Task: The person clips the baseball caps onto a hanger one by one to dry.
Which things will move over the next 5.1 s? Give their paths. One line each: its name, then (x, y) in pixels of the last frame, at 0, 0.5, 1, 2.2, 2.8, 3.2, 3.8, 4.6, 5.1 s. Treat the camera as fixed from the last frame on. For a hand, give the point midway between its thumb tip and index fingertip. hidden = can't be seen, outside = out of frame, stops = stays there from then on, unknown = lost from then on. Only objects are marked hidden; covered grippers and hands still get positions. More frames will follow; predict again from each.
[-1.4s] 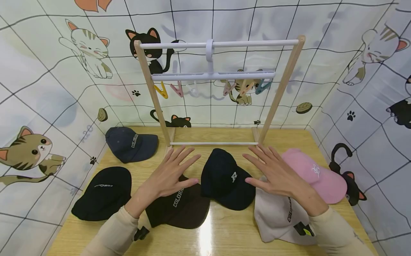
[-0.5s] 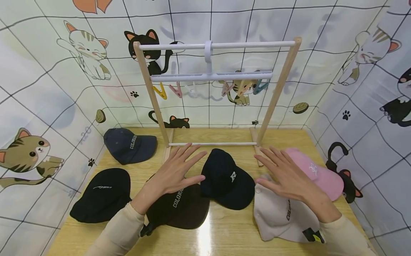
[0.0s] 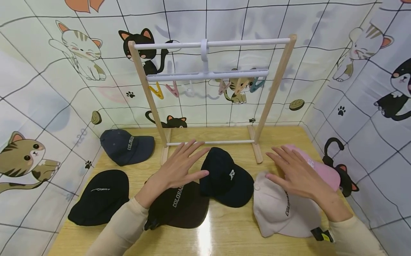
pink baseball cap: (313, 168) (313, 168) (313, 168) (316, 172) (317, 172) (318, 172) (320, 173) (296, 165) (293, 158)
left hand: (211, 160) (218, 154) (228, 145) (247, 116) (254, 100) (258, 95) (264, 88) (269, 85) (269, 86)
right hand: (270, 165) (283, 161) (286, 160) (282, 163) (285, 161) (284, 159) (286, 157) (297, 153) (299, 141)

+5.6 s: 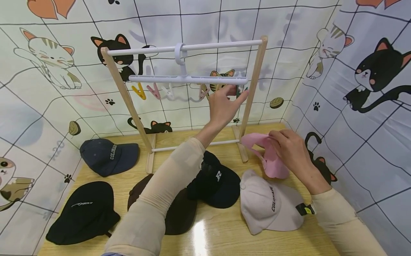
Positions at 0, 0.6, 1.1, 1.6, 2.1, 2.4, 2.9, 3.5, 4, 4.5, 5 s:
pink baseball cap: (268, 154) (259, 148) (248, 142) (242, 139) (238, 141) (238, 141) (230, 139) (227, 138) (227, 138) (229, 141) (229, 141)
left hand: (247, 91) (247, 97) (247, 99) (247, 100) (244, 101) (243, 101) (240, 102) stops
right hand: (272, 138) (271, 129) (261, 123) (252, 119) (250, 121) (248, 118) (241, 116) (239, 113) stops

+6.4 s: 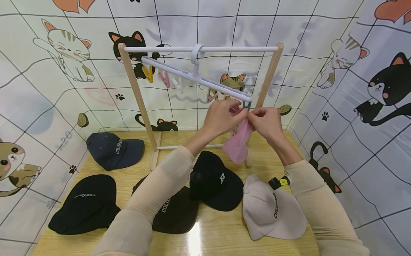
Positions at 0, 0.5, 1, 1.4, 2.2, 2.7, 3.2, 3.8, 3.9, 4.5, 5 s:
pink baseball cap: (238, 142) (238, 139) (236, 138) (233, 138) (231, 140) (239, 133) stops
light beige Colorado cap: (273, 209) (273, 209) (273, 209) (273, 209) (273, 209) (273, 209) (273, 209) (273, 210) (273, 210) (273, 210) (263, 204)
left hand: (246, 108) (235, 115) (226, 128) (225, 139) (236, 172) (248, 187) (250, 195) (254, 201) (255, 201) (257, 198) (261, 190)
right hand: (249, 114) (247, 116) (245, 118) (243, 121) (246, 127) (239, 130) (228, 128) (222, 123) (222, 122) (227, 116) (233, 108)

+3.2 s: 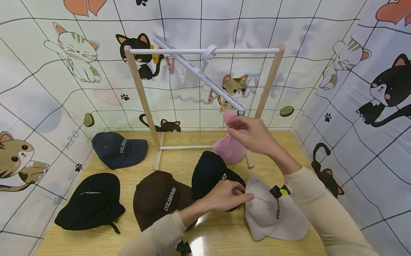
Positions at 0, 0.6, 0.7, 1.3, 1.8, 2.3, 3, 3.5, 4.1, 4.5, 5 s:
light beige Colorado cap: (275, 210) (275, 210) (274, 210) (274, 210) (264, 204) (245, 185) (236, 159) (227, 140) (208, 125) (208, 130) (209, 133)
lavender hanger with clips: (201, 74) (201, 74) (201, 74) (201, 74) (202, 77) (209, 80) (212, 79) stops
left hand: (252, 194) (255, 201) (256, 201) (259, 198) (262, 189) (253, 172) (237, 140) (230, 116) (212, 105) (210, 109) (213, 114)
right hand: (230, 128) (224, 123) (224, 122) (230, 116) (236, 109) (242, 105) (244, 102) (244, 103) (245, 103) (243, 100) (243, 97)

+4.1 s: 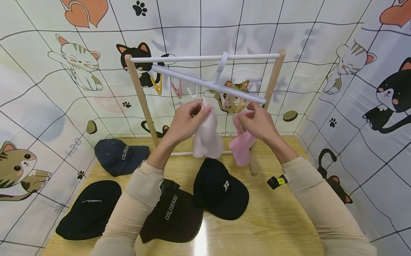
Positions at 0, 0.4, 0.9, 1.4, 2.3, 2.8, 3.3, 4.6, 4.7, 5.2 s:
light beige Colorado cap: (207, 133) (208, 137) (210, 140) (210, 141) (211, 141) (210, 141) (210, 142) (220, 148) (221, 150) (223, 151)
left hand: (212, 111) (211, 116) (214, 120) (215, 121) (216, 122) (215, 122) (215, 123) (228, 125) (230, 125) (235, 126)
right hand: (246, 109) (244, 106) (243, 103) (243, 101) (243, 101) (243, 104) (244, 106) stops

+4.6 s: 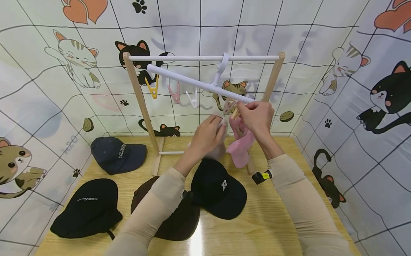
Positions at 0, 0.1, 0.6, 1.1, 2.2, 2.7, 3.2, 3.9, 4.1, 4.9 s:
lavender hanger with clips: (213, 88) (213, 88) (211, 88) (207, 87) (204, 88) (203, 89) (201, 89) (199, 87) (200, 87) (191, 85)
left hand: (226, 124) (228, 124) (233, 126) (233, 124) (233, 123) (233, 120) (234, 119) (234, 117) (235, 116) (230, 119)
right hand: (243, 107) (243, 107) (242, 107) (240, 107) (238, 106) (237, 107) (235, 107) (237, 110) (240, 111) (241, 122)

